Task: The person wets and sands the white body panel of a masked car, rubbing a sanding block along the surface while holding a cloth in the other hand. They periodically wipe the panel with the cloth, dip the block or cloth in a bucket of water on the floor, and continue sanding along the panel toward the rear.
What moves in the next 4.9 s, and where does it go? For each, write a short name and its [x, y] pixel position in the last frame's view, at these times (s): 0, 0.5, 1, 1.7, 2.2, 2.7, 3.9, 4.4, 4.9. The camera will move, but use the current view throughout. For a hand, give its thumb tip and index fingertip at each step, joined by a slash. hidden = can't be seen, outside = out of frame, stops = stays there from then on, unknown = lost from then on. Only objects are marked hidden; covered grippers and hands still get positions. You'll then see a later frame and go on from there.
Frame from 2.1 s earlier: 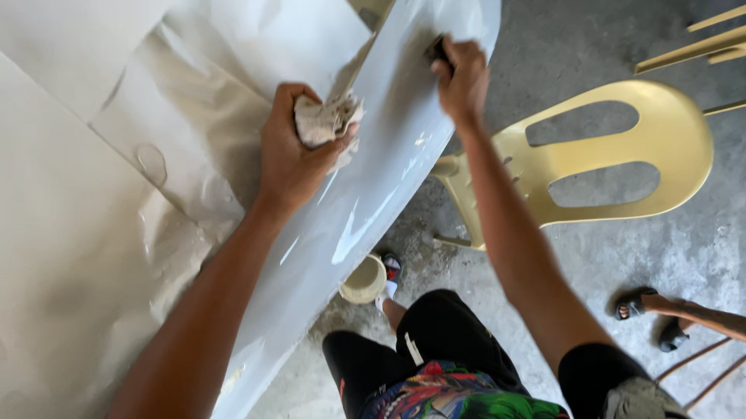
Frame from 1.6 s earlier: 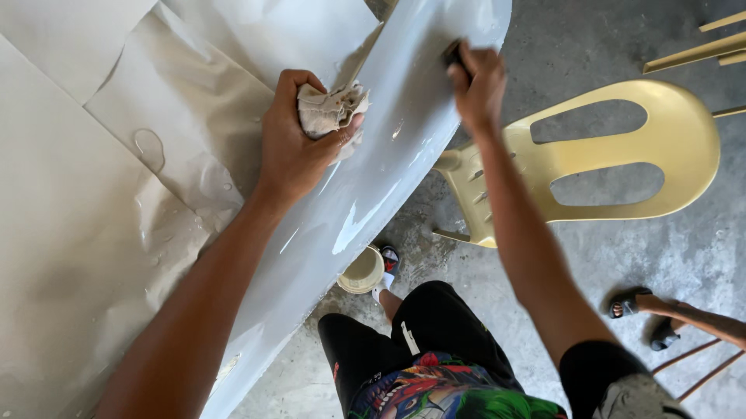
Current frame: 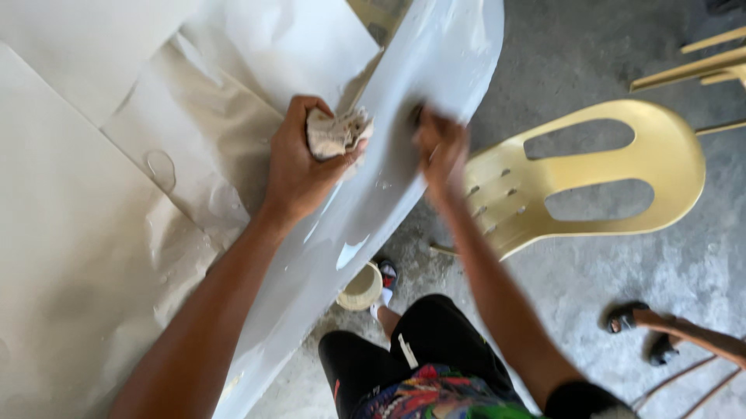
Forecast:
black sanding block: [418, 116] [452, 79] [431, 116] [435, 91] [400, 129] [416, 124] [429, 69] [415, 95] [375, 177]
right hand: [426, 134]/[429, 104] [444, 94]/[453, 64] [435, 138]/[433, 106] [430, 107]/[435, 77] [403, 153]/[405, 124] [407, 132]/[416, 122] [411, 85]/[431, 69] [401, 111]/[417, 91] [368, 191]/[382, 169]

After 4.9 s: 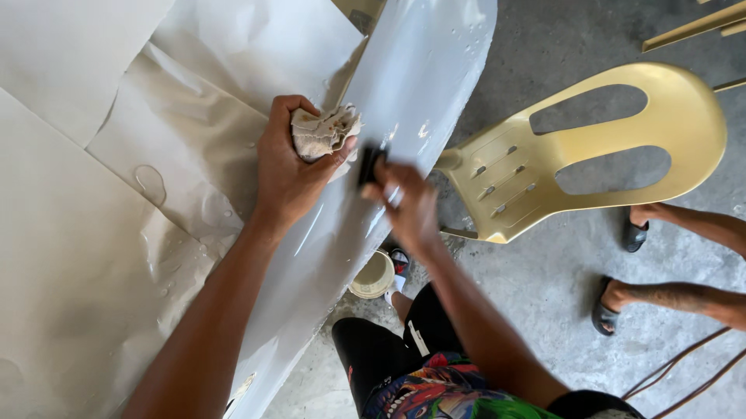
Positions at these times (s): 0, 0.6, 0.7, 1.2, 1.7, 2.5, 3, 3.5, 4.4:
black sanding block: [372, 166] [376, 158] [401, 86] [372, 176] [415, 60] [370, 196] [398, 117] [433, 47] [354, 226]
left hand: [352, 139]/[317, 115] [352, 140]/[316, 114] [353, 141]/[317, 116] [356, 139]/[319, 113] [357, 139]/[320, 113] [359, 140]/[322, 114] [360, 139]/[324, 111] [356, 148]/[325, 121] [350, 159]/[330, 139]
right hand: [366, 182]/[378, 158] [372, 167]/[390, 142] [394, 103]/[416, 74] [360, 197]/[376, 157] [398, 79]/[419, 43] [362, 203]/[375, 168] [389, 134]/[405, 111] [418, 64]/[431, 38] [347, 232]/[353, 207]

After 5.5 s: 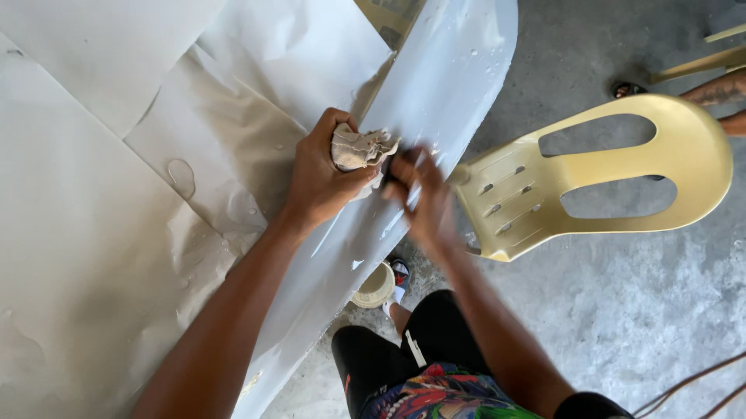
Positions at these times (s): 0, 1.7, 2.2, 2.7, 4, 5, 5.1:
crumpled beige cloth: [361, 149] [358, 148] [358, 148] [359, 149] [364, 143] [347, 131] [349, 130]
black sanding block: [395, 168] [455, 101] [478, 79] [473, 89] [451, 58] [427, 26] [436, 18]
left hand: [377, 165]/[355, 134] [378, 161]/[358, 133] [376, 162]/[353, 135] [375, 166]/[354, 140] [381, 159]/[360, 130] [368, 138]/[340, 116] [370, 138]/[342, 115]
right hand: [396, 178]/[402, 158] [450, 102]/[455, 94] [469, 82]/[479, 63] [464, 92]/[472, 73] [439, 67]/[455, 41] [419, 35]/[425, 13] [421, 25]/outside

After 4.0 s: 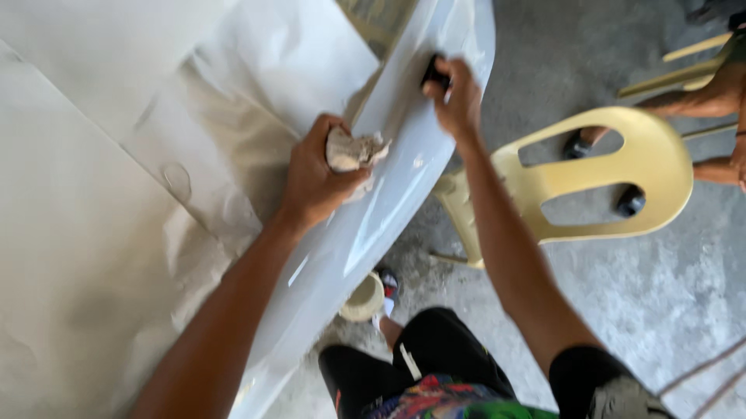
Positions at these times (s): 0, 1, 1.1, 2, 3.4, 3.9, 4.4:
crumpled beige cloth: [354, 151] [338, 139] [339, 139] [336, 143] stops
black sanding block: [435, 73] [412, 43] [420, 36] [391, 78] [406, 56] [416, 26] [421, 22]
left hand: [370, 167]/[350, 139] [358, 147]/[330, 125] [360, 146]/[332, 124] [358, 153]/[330, 130] [359, 153]/[332, 128] [358, 154]/[332, 129] [354, 160]/[328, 133]
right hand: [423, 82]/[438, 58] [404, 52]/[409, 31] [406, 42]/[416, 17] [390, 96]/[396, 69] [395, 65]/[401, 48] [404, 27]/[414, 10] [406, 27]/[415, 5]

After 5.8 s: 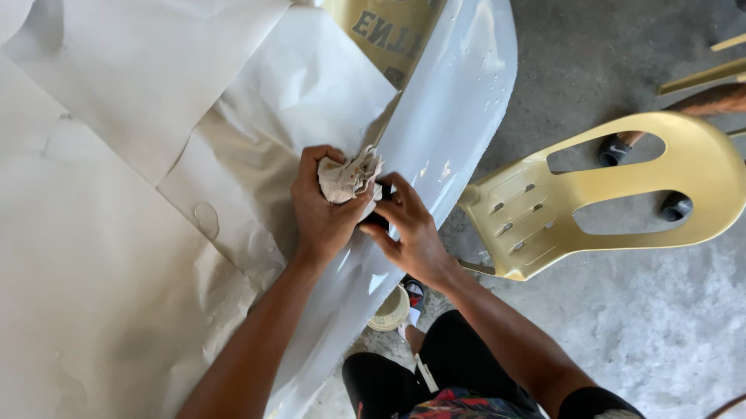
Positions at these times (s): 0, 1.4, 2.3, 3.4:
black sanding block: [378, 207] [442, 35] [389, 170] [393, 151]
right hand: [375, 212]/[369, 186] [426, 30]/[435, 7] [380, 192]/[378, 165] [395, 173]/[388, 153]

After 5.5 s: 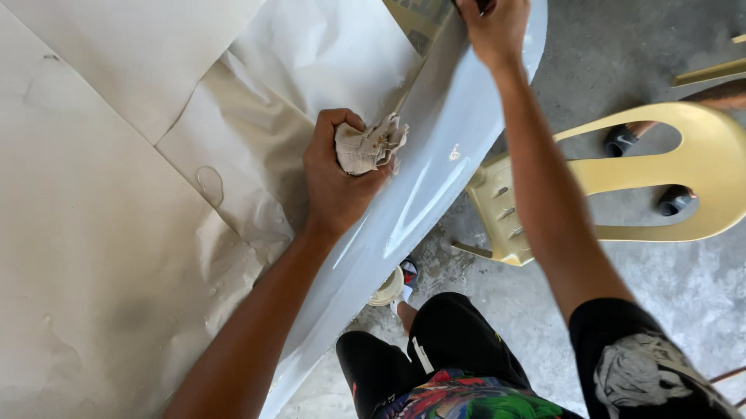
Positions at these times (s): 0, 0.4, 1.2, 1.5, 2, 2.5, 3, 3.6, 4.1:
crumpled beige cloth: [368, 145] [372, 146] [382, 135] [384, 137] [377, 139] stops
black sanding block: [473, 5] [401, 102] outside [420, 129] [406, 165] [422, 56] [472, 6] [457, 11] outside
left hand: [388, 159]/[362, 130] [393, 157]/[364, 127] [403, 149]/[372, 119] [404, 152]/[371, 120] [397, 154]/[367, 123] stops
right hand: outside [410, 119]/[410, 94] outside [413, 148]/[405, 122] [391, 175]/[394, 153] [428, 67]/[433, 46] [461, 9]/outside [446, 17]/outside outside

